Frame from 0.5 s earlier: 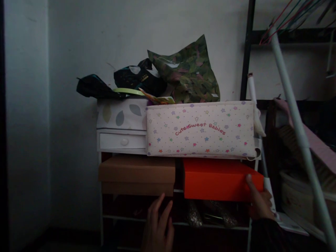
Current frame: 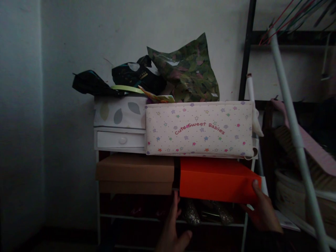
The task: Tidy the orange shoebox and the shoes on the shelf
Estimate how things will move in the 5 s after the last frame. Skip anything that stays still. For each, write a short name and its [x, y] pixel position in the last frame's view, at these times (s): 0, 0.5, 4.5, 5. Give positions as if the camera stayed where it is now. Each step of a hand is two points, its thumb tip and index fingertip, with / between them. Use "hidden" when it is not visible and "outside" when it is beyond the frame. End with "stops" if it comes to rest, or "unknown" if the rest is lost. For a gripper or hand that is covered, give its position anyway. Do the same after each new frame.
orange shoebox: [219, 181] [220, 187] [245, 230] [237, 219]
left hand: [187, 229]/[175, 195] [181, 225]/[175, 197] [178, 236]/[180, 217] [180, 223]/[174, 204]
right hand: [252, 179]/[247, 179] [276, 194]/[260, 193] unknown

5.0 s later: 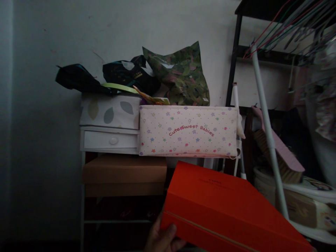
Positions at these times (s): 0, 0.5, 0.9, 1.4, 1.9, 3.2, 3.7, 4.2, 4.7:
orange shoebox: [223, 212] [210, 193] [205, 186] [200, 180] [199, 177] stops
dark red shoe: [149, 213] [149, 213] [149, 213] [149, 213] [149, 213] [149, 213] [157, 201] [157, 201] [160, 203]
left hand: [173, 221]/[166, 203] [173, 207]/[164, 196] [171, 200]/[164, 188] [163, 200]/[161, 194] [151, 205]/[149, 200] [151, 219]/[146, 211] [153, 214]/[152, 200] [150, 214]/[150, 202] [155, 216]/[155, 203]

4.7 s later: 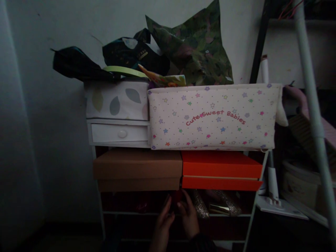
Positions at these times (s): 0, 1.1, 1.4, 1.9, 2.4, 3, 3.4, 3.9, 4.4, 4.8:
dark red shoe: [142, 204] [141, 206] [146, 201] [158, 198] [162, 198] stops
gold glitter high heel: [201, 206] [201, 206] [201, 206] [201, 206] [201, 206] [201, 206] [201, 206] [201, 206] [194, 197] [190, 197]
right hand: [180, 201]/[182, 189] [151, 224]/[149, 199] [154, 218]/[156, 193] [156, 212]/[164, 192] [158, 210]/[167, 193] [176, 208]/[171, 201] [206, 206]/[207, 208] [201, 207]/[201, 202] [197, 203]/[200, 189] [195, 203]/[195, 189]

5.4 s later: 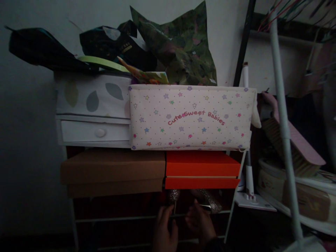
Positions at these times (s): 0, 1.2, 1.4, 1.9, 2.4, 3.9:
gold glitter high heel: [207, 201] [204, 198] [199, 198] [188, 195] stops
left hand: [173, 221]/[175, 205] [202, 242]/[194, 208] [198, 242]/[192, 207] [191, 232]/[184, 201] [185, 239]/[184, 203] [168, 210]/[169, 212]
right hand: [197, 200]/[191, 208] [198, 202]/[203, 204] [196, 203]/[204, 204] [189, 202]/[196, 194] [189, 201]/[194, 192] [192, 200]/[193, 201]

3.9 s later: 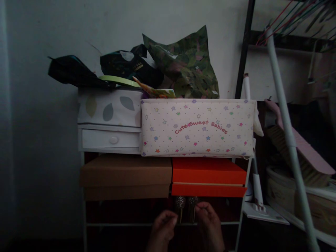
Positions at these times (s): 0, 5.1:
left hand: [175, 216]/[176, 218] [138, 236]/[140, 237]
right hand: [198, 207]/[200, 208] [121, 214]/[111, 176]

